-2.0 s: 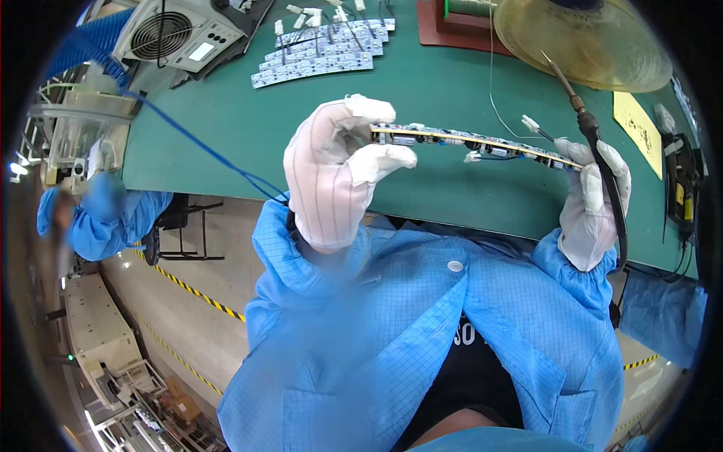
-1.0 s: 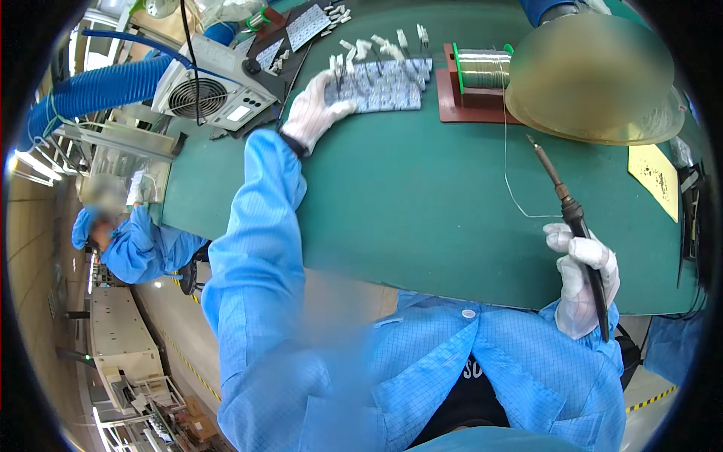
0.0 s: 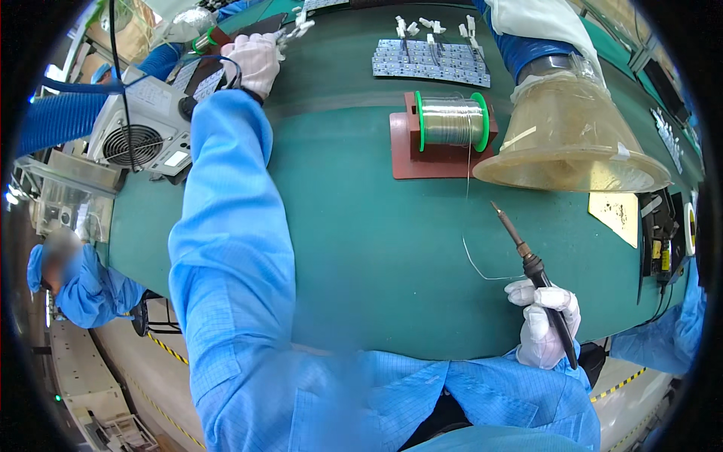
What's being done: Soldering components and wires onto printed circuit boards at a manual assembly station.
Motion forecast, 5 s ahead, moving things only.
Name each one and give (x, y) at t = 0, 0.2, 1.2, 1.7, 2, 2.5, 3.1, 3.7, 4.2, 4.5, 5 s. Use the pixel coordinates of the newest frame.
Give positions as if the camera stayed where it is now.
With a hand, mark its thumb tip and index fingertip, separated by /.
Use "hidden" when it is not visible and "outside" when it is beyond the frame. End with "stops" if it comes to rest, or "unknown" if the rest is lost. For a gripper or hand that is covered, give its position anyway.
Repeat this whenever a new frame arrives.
black soldering iron: (534, 269) (536, 269) (527, 275) (540, 276) (540, 275) (538, 274) (588, 284) (676, 255) (647, 330) stops
white LED circuit panel with wired connectors: (232, 70) (246, 87) (283, 167) stops
white LED circuit panel with wired connectors: (186, 75) (186, 75) (211, 66) (177, 246) (161, 301) (144, 221) (196, 274) (203, 236) (202, 254) (176, 293) (198, 277)
left hand: (270, 50)/(265, 48) (250, 91)/(236, 84) (200, 38)/(200, 36) (97, 158)/(104, 130) (115, 251)/(120, 245) (98, 226)/(99, 218) (219, 261)/(212, 239) (184, 266)/(174, 250) (194, 279)/(191, 263) (180, 314)/(166, 291) (162, 263)/(156, 242)
right hand: (531, 306)/(534, 298) (533, 307)/(535, 300) (526, 306)/(528, 308) (539, 310)/(538, 301) (537, 301)/(543, 297) (538, 293)/(542, 279) (612, 326)/(609, 275) (689, 272)/(682, 268) (619, 324)/(599, 282) (321, 366)/(270, 330) (226, 213)/(240, 197)

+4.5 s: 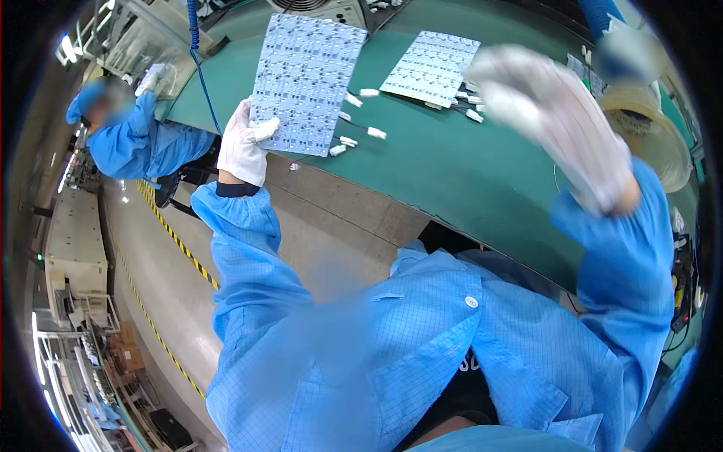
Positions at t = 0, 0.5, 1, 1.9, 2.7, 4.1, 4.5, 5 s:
white LED circuit panel with wired connectors: (432, 68) (432, 68) (432, 68) (432, 68) (450, 63) (347, 83) (344, 96) (341, 101)
white LED circuit panel with wired connectors: (305, 84) (331, 98) (322, 99) (331, 89) (336, 78) hidden hidden (246, 93)
left hand: (276, 121)/(271, 99) (276, 80)/(276, 66) (306, 49)/(319, 35) (329, 52)/(343, 36) (351, 115)/(360, 85) (335, 13)/(346, 15) (333, 40)/(338, 29) (350, 38)/(361, 37)
right hand: (495, 134)/(479, 78) (364, 70)/(380, 67) (331, 46)/(347, 42) (337, 20)/(334, 18) (481, 29)/(489, 21) (382, 49)/(365, 29) (372, 47)/(361, 43) (357, 23)/(355, 16)

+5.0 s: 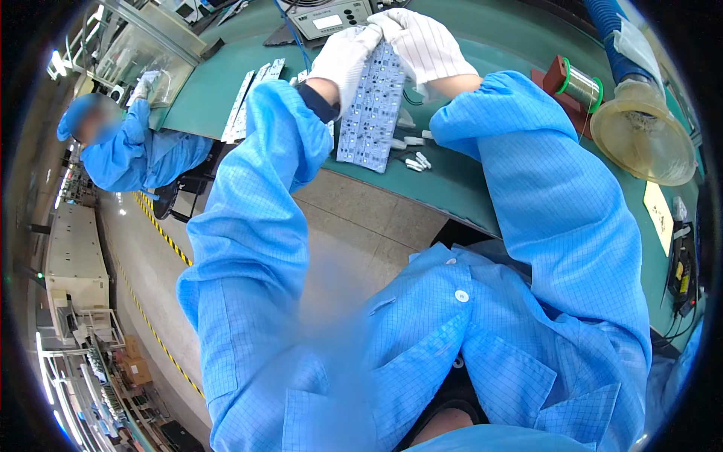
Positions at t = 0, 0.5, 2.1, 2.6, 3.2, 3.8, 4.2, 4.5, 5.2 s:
white LED circuit panel with wired connectors: (369, 107) (367, 98) (353, 93) stops
long white LED circuit strip with wired connectors: hidden (399, 111) (580, 225) (579, 221) (564, 182) (575, 181) (591, 179) stops
left hand: (375, 40)/(385, 39) (371, 51)/(376, 38) (621, 238)/(614, 229) (611, 215)/(607, 220) (589, 172)/(590, 171) (608, 192)/(598, 183) (601, 179)/(585, 127) (590, 161)/(578, 116) (580, 173)/(575, 126)
right hand: (386, 24)/(381, 16) (420, 43)/(415, 41) (665, 238)/(645, 209) (673, 230)/(656, 194) (670, 213)/(659, 199) (614, 228)/(626, 205) (628, 229)/(636, 209) (631, 223)/(637, 204) (632, 220)/(637, 200)

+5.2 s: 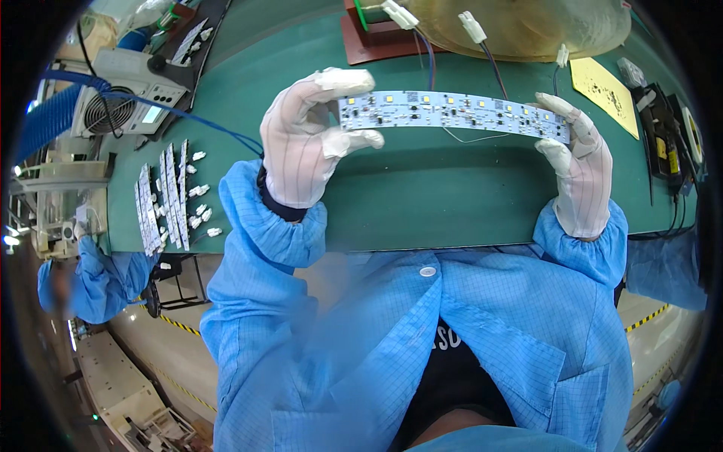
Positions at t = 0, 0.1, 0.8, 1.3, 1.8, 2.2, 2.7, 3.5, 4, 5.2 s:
long white LED circuit strip with wired connectors: (458, 111) (461, 111) (459, 121) (453, 113) (250, 72) (255, 68) stops
long white LED circuit strip with wired connectors: hidden hidden hidden hidden hidden (165, 194) (119, 192) (458, 120) (465, 134) (337, 102)
left hand: (384, 142)/(351, 79) (385, 154)/(356, 84) (380, 148)/(356, 102) (332, 107)/(352, 91) (193, 114)/(187, 101) (172, 169)/(159, 172) (129, 190)/(125, 184) (382, 89)/(389, 54) (412, 123)/(433, 104) (369, 109)/(388, 91)
right hand: (539, 137)/(539, 100) (543, 136)/(539, 103) (556, 136)/(542, 116) (555, 141)/(538, 115) (543, 173)/(536, 131) (547, 166)/(535, 130) (539, 159)/(534, 131) (517, 178)/(520, 130) (515, 176)/(519, 138) unknown

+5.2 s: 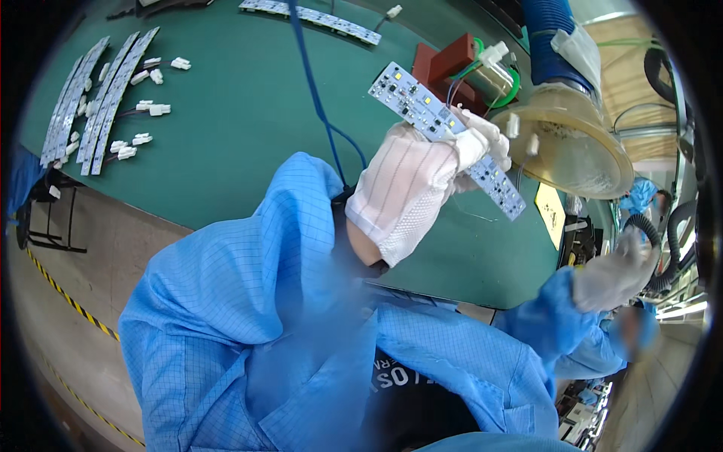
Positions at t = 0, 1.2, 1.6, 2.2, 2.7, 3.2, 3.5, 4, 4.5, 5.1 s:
long white LED circuit strip with wired connectors: (454, 133) (483, 153) (496, 176) (489, 184) (498, 193) (491, 192) (515, 201) (521, 200) (517, 196) (315, 24)
left hand: (494, 168)/(503, 163) (463, 131)/(480, 134) (468, 133)/(485, 135) (463, 140)/(477, 141) (495, 166)/(506, 163) (479, 202)/(482, 153) (501, 210)/(470, 105) (489, 230)/(460, 105) (511, 210)/(471, 110) outside
right hand: (633, 250)/(642, 239) (561, 108)/(563, 102) (640, 250)/(647, 236) (480, 251)/(515, 203) (491, 241)/(511, 210) (516, 248)/(527, 215) (523, 247)/(527, 210) (529, 242)/(531, 202) (531, 239)/(532, 201) (536, 244)/(540, 217)

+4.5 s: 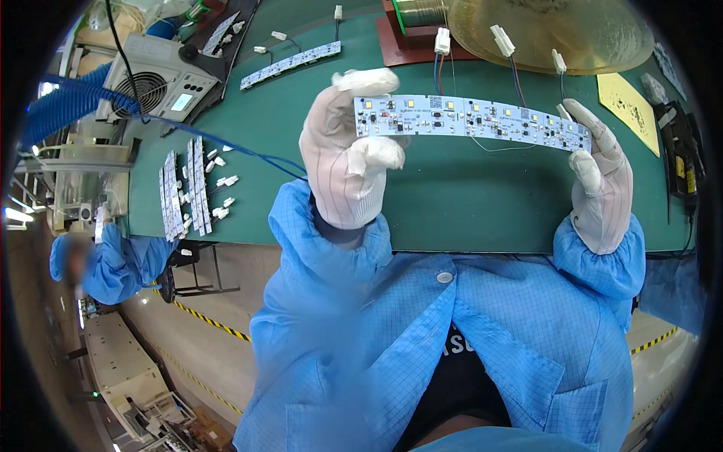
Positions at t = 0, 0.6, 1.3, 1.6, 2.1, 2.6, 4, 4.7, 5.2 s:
long white LED circuit strip with wired connectors: (477, 118) (294, 69) (334, 70) stops
short white LED circuit board with one connector: hidden hidden (585, 147) (593, 155) (548, 169) (546, 163) (551, 168) (550, 177) (552, 186)
left hand: (396, 155)/(371, 74) (237, 87)/(223, 78) (515, 129)/(528, 114) (510, 147)/(521, 110) (521, 142)/(527, 132) (528, 172)/(531, 122) (518, 182)/(506, 144) (508, 188)/(520, 139) (516, 201)/(525, 145)
right hand: (575, 156)/(567, 106) (589, 161)/(580, 121) (582, 162)/(598, 129) (607, 160)/(596, 134) (584, 158)/(566, 108) (574, 177)/(579, 111) (599, 171)/(594, 124) (591, 175)/(592, 137) (587, 182)/(587, 148)

